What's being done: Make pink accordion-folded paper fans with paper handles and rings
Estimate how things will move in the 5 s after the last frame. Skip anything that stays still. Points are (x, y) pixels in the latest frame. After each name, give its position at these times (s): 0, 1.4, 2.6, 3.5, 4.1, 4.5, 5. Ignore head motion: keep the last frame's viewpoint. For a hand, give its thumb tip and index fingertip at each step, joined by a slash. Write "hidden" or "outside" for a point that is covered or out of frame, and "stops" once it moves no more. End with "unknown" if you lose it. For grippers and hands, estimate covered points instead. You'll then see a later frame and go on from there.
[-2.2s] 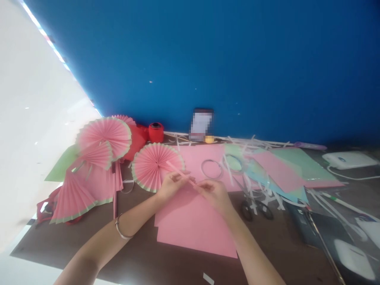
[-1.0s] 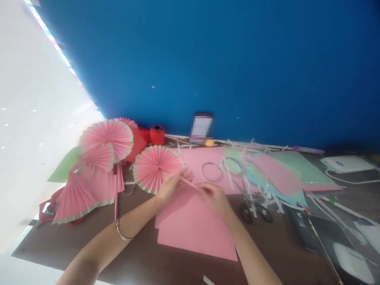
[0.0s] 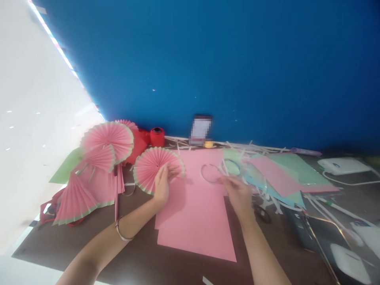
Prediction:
narrow pink paper handle: (173, 178) (204, 198) hidden hidden hidden hidden hidden
thin roll of double-sided tape: (211, 173) (211, 173) (222, 174) (209, 184) (207, 186) (206, 187) (201, 190)
left hand: (167, 166)/(171, 161) (191, 193)/(192, 198) (199, 178)/(203, 169) (219, 201)/(212, 202) (213, 204)/(210, 202) (216, 204)/(210, 204) (213, 207)/(205, 209)
right hand: (222, 177)/(218, 179) (219, 200)/(217, 204) (232, 181)/(226, 181) (231, 187)/(225, 181) (229, 189)/(227, 192) (226, 191)/(222, 193) (222, 194)/(220, 197)

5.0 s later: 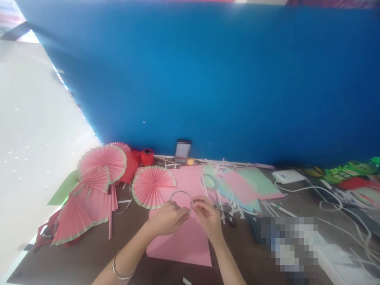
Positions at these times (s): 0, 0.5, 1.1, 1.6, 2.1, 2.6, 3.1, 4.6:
thin roll of double-sided tape: (181, 203) (182, 204) (170, 196) (169, 192) (170, 192) (171, 197) (162, 178) (183, 180)
left hand: (188, 215)/(183, 218) (187, 215)/(182, 219) (173, 207)/(177, 206) (169, 204)/(175, 199) (171, 201)/(172, 203) (171, 203)/(162, 209) (156, 182)/(158, 189) (173, 191)/(176, 191)
right hand: (194, 205)/(192, 208) (194, 206)/(193, 209) (189, 205)/(188, 207) (188, 203)/(183, 201) (190, 200)/(184, 200) (191, 206)/(182, 204) (237, 201)/(238, 198) (179, 198)/(183, 203)

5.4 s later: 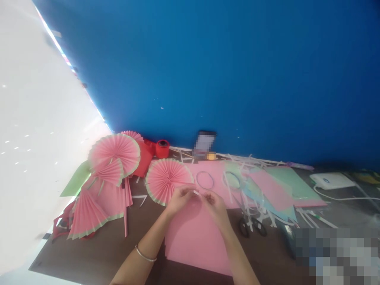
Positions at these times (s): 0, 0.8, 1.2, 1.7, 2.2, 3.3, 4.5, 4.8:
short piece of white tape backing: (197, 192) hidden hidden (201, 196) (200, 191) hidden (210, 194) (210, 195)
left hand: (194, 190)/(197, 189) (197, 191)/(199, 191) (198, 191)/(199, 190) (197, 191)/(199, 190) (197, 189)/(199, 187) (205, 198)/(212, 198) (204, 201)/(207, 209) (204, 201)/(205, 209)
right hand: (200, 194)/(202, 198) (200, 193)/(202, 199) (200, 193)/(202, 199) (206, 195)/(210, 195) (204, 197)/(201, 198) (207, 196)/(204, 196) (206, 198)/(208, 200) (213, 200)/(216, 191)

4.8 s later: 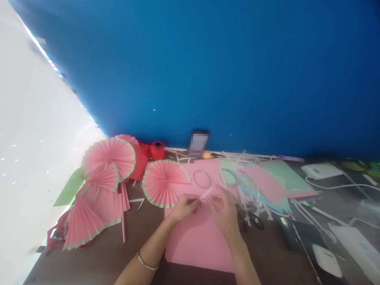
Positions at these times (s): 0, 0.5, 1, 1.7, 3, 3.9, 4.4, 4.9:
narrow pink paper handle: (203, 196) (201, 199) (201, 200) (201, 199) (202, 200) (200, 193) (200, 195) (188, 200)
short piece of white tape backing: (206, 193) hidden hidden hidden hidden hidden hidden (175, 224)
left hand: (201, 200)/(203, 207) (200, 201)/(202, 210) (201, 202)/(201, 211) (202, 200)/(205, 208) (203, 201)/(207, 207) (200, 197)/(197, 198) (178, 184)/(180, 183) (166, 182)/(169, 183)
right hand: (209, 198)/(211, 189) (208, 203)/(202, 200) (207, 203)/(201, 203) (207, 200)/(203, 195) (206, 199)/(205, 198) (227, 205)/(224, 202) (203, 207)/(201, 206) (191, 208)/(186, 205)

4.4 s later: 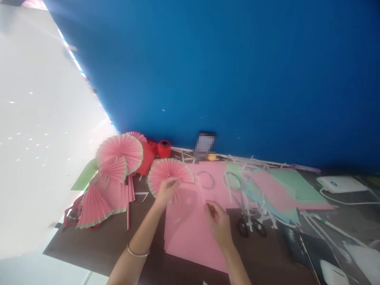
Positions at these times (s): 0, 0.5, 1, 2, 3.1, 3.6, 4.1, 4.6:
narrow pink paper handle: (202, 195) (190, 198) (189, 199) (196, 199) (186, 193) stops
left hand: (181, 182)/(184, 182) (170, 179)/(173, 181) stops
right hand: (205, 206)/(203, 206) (192, 206)/(188, 203) (192, 205)/(188, 202) (202, 208)/(196, 204) (196, 203)/(186, 198) stops

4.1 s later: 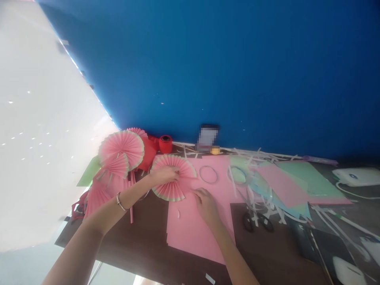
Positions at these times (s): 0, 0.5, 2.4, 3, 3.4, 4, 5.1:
narrow pink paper handle: (188, 188) (189, 189) (190, 188) (190, 190) (191, 194) (192, 199) (196, 191)
round pink pleated fan with green edge: (173, 177) (173, 177) (172, 177) (172, 177) (172, 178) (172, 180) (174, 185)

